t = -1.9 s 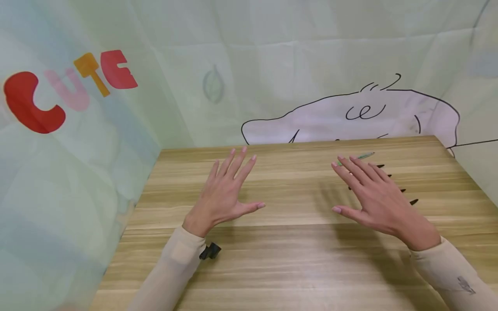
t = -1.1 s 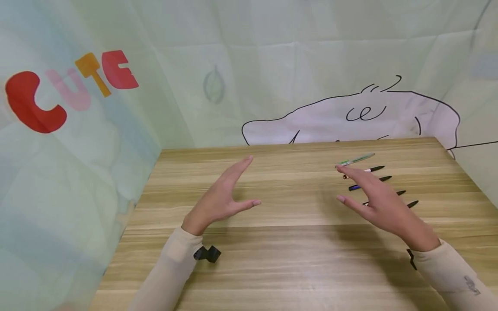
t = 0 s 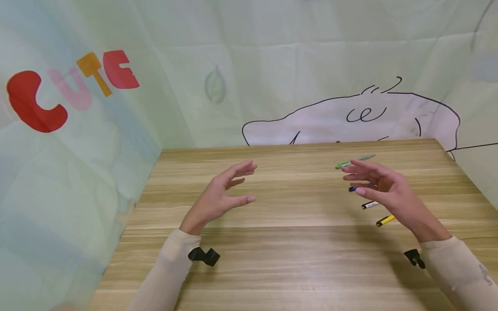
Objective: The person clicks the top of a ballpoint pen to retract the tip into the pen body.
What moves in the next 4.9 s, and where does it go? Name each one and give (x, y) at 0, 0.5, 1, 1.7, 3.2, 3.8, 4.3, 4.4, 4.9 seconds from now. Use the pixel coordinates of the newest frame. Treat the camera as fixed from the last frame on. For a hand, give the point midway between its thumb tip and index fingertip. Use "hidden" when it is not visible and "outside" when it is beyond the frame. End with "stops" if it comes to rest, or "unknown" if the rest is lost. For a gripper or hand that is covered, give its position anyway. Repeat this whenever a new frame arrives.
right hand: (344, 176) (350, 172) (351, 169) (352, 162) (348, 160) (346, 160) (345, 161) stops

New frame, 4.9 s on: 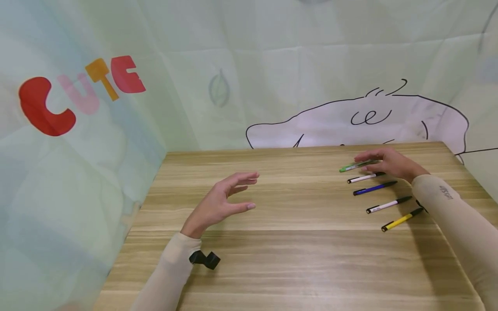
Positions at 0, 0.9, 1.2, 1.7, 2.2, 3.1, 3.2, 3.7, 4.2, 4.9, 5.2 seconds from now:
green ballpoint pen: (358, 165) (356, 167) (357, 167) (359, 161) (363, 153) (354, 156) (353, 157) (346, 163) (339, 166) (329, 169) (324, 172)
right hand: (346, 165) (346, 167) (348, 167) (350, 162) (351, 155) (342, 158) (340, 160) (334, 165) (326, 169) (316, 172) (311, 174)

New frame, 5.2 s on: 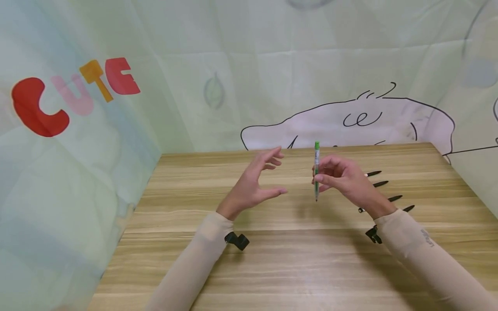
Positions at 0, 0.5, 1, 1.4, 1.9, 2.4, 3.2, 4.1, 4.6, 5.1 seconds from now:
green ballpoint pen: (317, 172) (311, 174) (305, 176) stops
left hand: (274, 169) (284, 171) (288, 171) (290, 171) (292, 175) (292, 176) (294, 177) (294, 175) stops
right hand: (305, 174) (298, 177) (292, 179) stops

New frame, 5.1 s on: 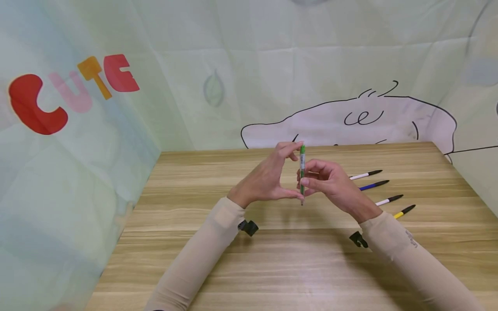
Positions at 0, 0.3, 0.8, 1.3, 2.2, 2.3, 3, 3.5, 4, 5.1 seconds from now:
green ballpoint pen: (302, 175) (303, 175) (302, 175) (302, 176) (309, 174) (310, 174) (329, 166) (340, 164) (346, 160) (352, 164)
left hand: (293, 172) (294, 172) (293, 172) (287, 170) (262, 174) (259, 176) (242, 181) (237, 185) (237, 186) (233, 198)
right hand: (290, 178) (290, 177) (289, 175) (290, 176) (297, 176) (299, 175) (319, 168) (328, 165) (334, 161) (343, 166)

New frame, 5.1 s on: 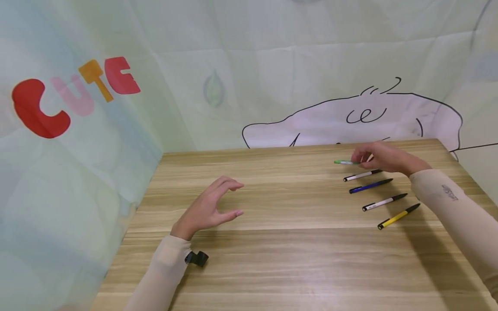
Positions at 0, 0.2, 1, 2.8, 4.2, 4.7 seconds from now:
white pen with black grip: (363, 175) (363, 175) (363, 175) (363, 175) (365, 161) (364, 158)
right hand: (346, 165) (349, 166) (349, 165) (347, 176) (353, 162) (352, 159)

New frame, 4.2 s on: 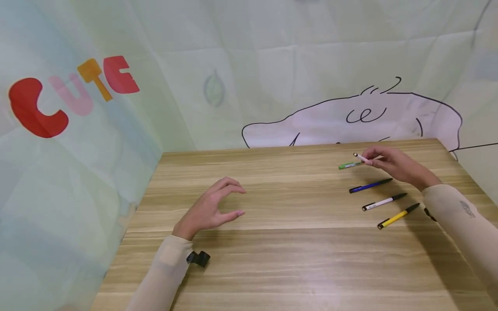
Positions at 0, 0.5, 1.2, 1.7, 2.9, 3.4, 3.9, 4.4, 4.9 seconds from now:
white pen with black grip: (366, 161) (365, 158) (361, 156) (351, 158) (325, 165) (319, 165) (313, 166) (308, 166) (306, 167)
left hand: (236, 202) (240, 199) (250, 194) (258, 183) (275, 172) (283, 168) (291, 163) (297, 162) (298, 166)
right hand: (353, 162) (352, 159) (349, 157) (338, 160) (314, 166) (307, 168) (302, 168) (296, 169) (294, 169)

